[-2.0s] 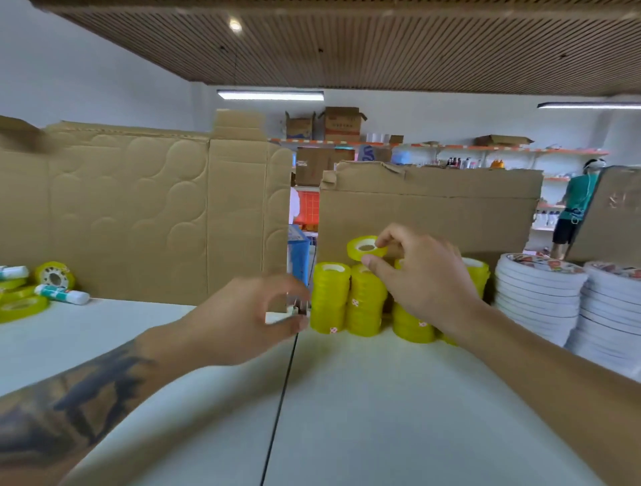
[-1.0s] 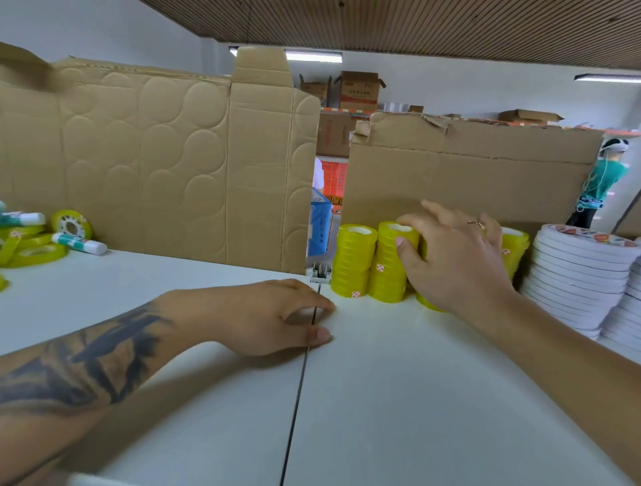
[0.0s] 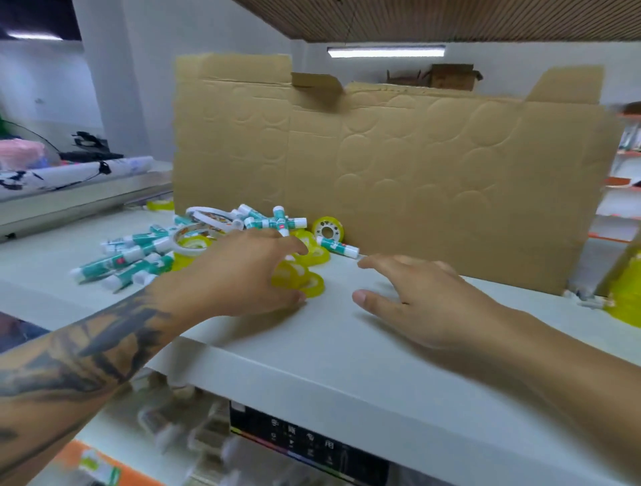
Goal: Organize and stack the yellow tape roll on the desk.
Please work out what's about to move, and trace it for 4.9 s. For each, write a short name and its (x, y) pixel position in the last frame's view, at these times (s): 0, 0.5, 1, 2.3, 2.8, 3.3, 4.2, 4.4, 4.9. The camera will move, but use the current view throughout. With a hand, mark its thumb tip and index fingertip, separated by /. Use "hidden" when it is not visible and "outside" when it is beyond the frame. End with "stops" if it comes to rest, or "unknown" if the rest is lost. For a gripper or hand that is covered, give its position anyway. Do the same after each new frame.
yellow tape roll: (288, 273) (292, 273) (406, 275) outside outside hidden hidden hidden outside
yellow tape roll: hidden hidden hidden hidden hidden (360, 286) (299, 276) (306, 283) (467, 288)
left hand: (306, 297)/(308, 250) (313, 298)/(318, 251) (403, 308)/(436, 207) outside/(632, 333) outside/(631, 335) (599, 337)/(552, 299) (311, 284)/(296, 278) (317, 289)/(308, 286) (440, 296)/(437, 297)
right hand: (359, 289)/(359, 260) (353, 290)/(354, 272) (415, 287)/(411, 263) outside outside outside/(630, 260) (360, 292)/(355, 276) (374, 290)/(371, 271) (491, 306)/(481, 282)

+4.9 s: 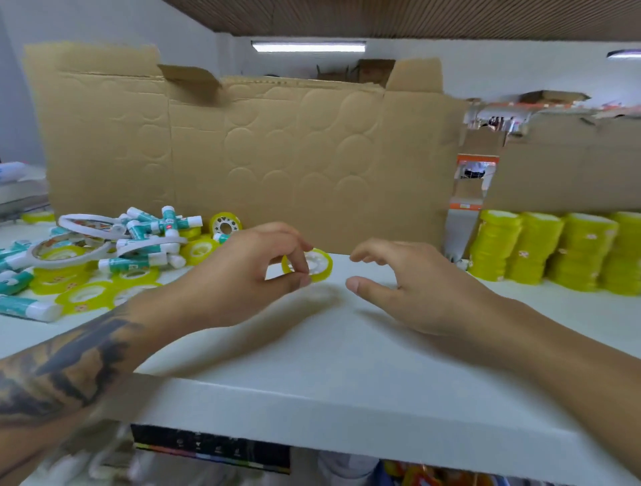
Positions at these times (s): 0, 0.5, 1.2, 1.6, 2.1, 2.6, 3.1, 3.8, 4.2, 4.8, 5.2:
yellow tape roll: (307, 265) (552, 274) outside (612, 204) (601, 214) (595, 215) stops
yellow tape roll: hidden (239, 285) (239, 285) (239, 285) (239, 285) (239, 285) (239, 285) (239, 285) (239, 285) (219, 282) (207, 279)
left hand: (307, 276)/(303, 277) (519, 290)/(513, 292) outside/(609, 229) (596, 332)/(567, 297) (598, 333)/(567, 299) (542, 203)/(512, 194) (523, 213)/(502, 204) (537, 214)/(504, 195) (521, 268)/(485, 244) (275, 288)/(266, 250) (231, 291)/(237, 252)
right hand: (349, 278)/(348, 258) (525, 288)/(523, 275) outside (616, 211)/(617, 206) (618, 220)/(614, 216) (603, 236)/(597, 216) (601, 247)/(590, 217) (587, 255)/(585, 213) (594, 283)/(546, 238) (331, 289)/(319, 250) (274, 298)/(278, 269)

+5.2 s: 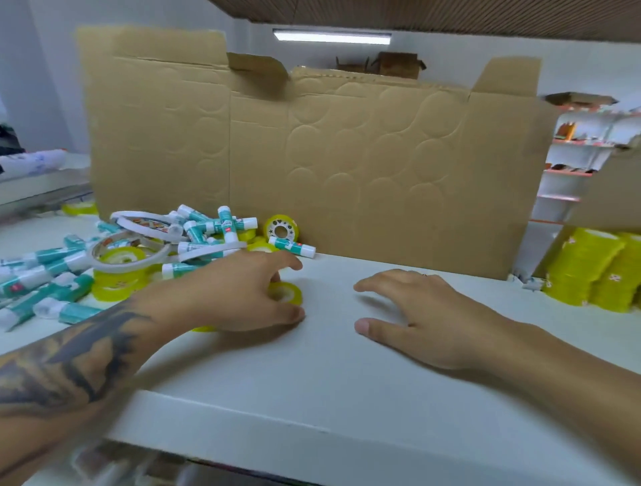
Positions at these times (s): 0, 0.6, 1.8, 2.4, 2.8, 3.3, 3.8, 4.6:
yellow tape roll: (283, 294) (424, 304) outside (635, 322) stops
yellow tape roll: (184, 303) (184, 303) (184, 303) (184, 303) (184, 303) (223, 295) (254, 287) (624, 264)
left hand: (305, 307)/(306, 262) (415, 323)/(435, 242) outside/(630, 336) (616, 346)/(568, 316) (450, 324)/(429, 297) (242, 319)/(246, 278) (276, 312)/(289, 269) outside
right hand: (360, 319)/(353, 283) (433, 313)/(420, 282) outside outside (507, 329)/(478, 300) (322, 315)/(325, 291) (345, 319)/(342, 292) outside

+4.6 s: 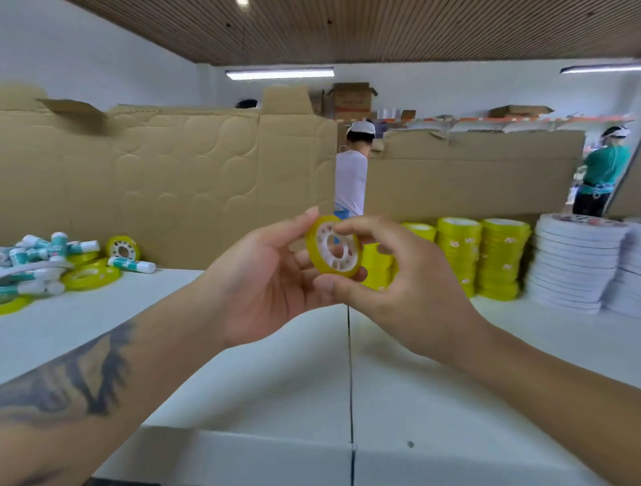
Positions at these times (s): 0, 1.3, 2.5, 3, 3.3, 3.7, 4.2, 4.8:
yellow tape roll: (334, 246) (509, 219) hidden hidden hidden hidden hidden (507, 220)
yellow tape roll: (92, 276) hidden hidden (100, 278) (104, 271) (137, 268) (144, 273) (252, 274)
left hand: (316, 216)/(350, 238) (493, 381)/(486, 328) (131, 285)/(138, 264) (79, 279)/(95, 273) (88, 267)/(98, 265) (111, 259)/(124, 264) (120, 268)/(127, 282) (200, 316)/(225, 282)
right hand: (317, 286)/(332, 238) (492, 222)/(500, 214) (155, 301)/(176, 268) (110, 316)/(133, 286) (91, 313)/(117, 286) (107, 301)/(124, 258) (125, 298)/(131, 265) (243, 299)/(251, 276)

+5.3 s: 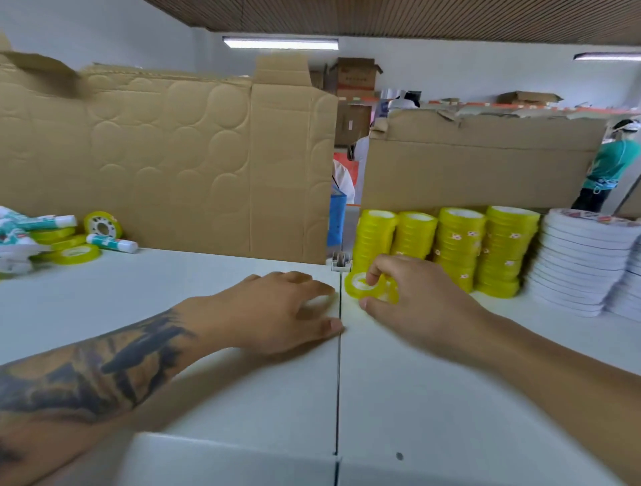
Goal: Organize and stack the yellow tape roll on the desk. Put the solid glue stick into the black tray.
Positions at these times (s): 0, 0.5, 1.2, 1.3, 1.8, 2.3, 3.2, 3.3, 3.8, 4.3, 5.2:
green and white glue stick: (112, 243) (112, 243) (112, 243) (112, 243) (124, 245) (117, 233) (469, 262) (495, 269) (579, 272) outside outside
left hand: (342, 321)/(336, 291) (341, 323)/(336, 290) (233, 298)/(239, 267) (181, 295)/(191, 265) (106, 244)/(127, 241) (125, 223)/(128, 228) (469, 254)/(444, 244) (499, 249)/(467, 247) (537, 307)/(497, 292) outside outside
right hand: (358, 297)/(369, 283) (363, 295)/(368, 289) (285, 306)/(289, 285) (238, 303)/(246, 281) (106, 296)/(121, 279) (135, 280)/(149, 263) (447, 280)/(470, 235) (466, 282)/(482, 229) (545, 282)/(557, 247) outside outside

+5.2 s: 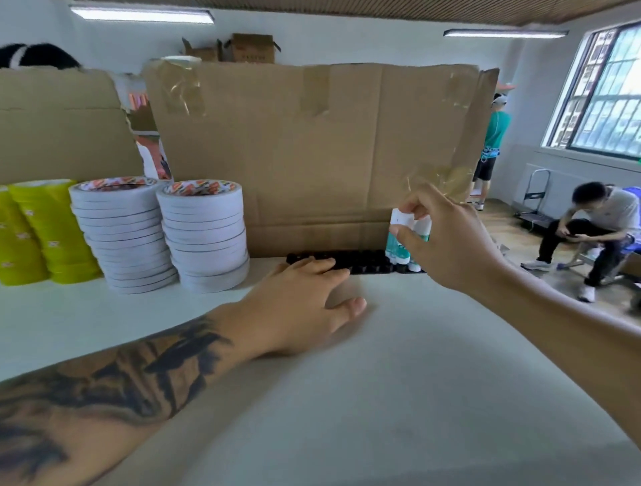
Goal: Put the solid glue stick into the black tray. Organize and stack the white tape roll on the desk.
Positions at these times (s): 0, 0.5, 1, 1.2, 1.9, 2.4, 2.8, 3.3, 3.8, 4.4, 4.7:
green and white glue stick: (403, 238) (401, 244) (402, 247) (404, 248) (404, 255) (354, 269) hidden hidden hidden hidden hidden
left hand: (364, 300)/(350, 263) (364, 300)/(350, 260) (375, 301)/(354, 258) (373, 304)/(354, 261) (375, 310)/(355, 260) (189, 386)/(202, 352) outside outside outside outside outside
right hand: (393, 228)/(404, 214) (398, 232)/(406, 220) (404, 228)/(408, 219) (407, 229)/(411, 220) (406, 239)/(407, 222) (223, 313)/(235, 271) outside outside outside outside outside

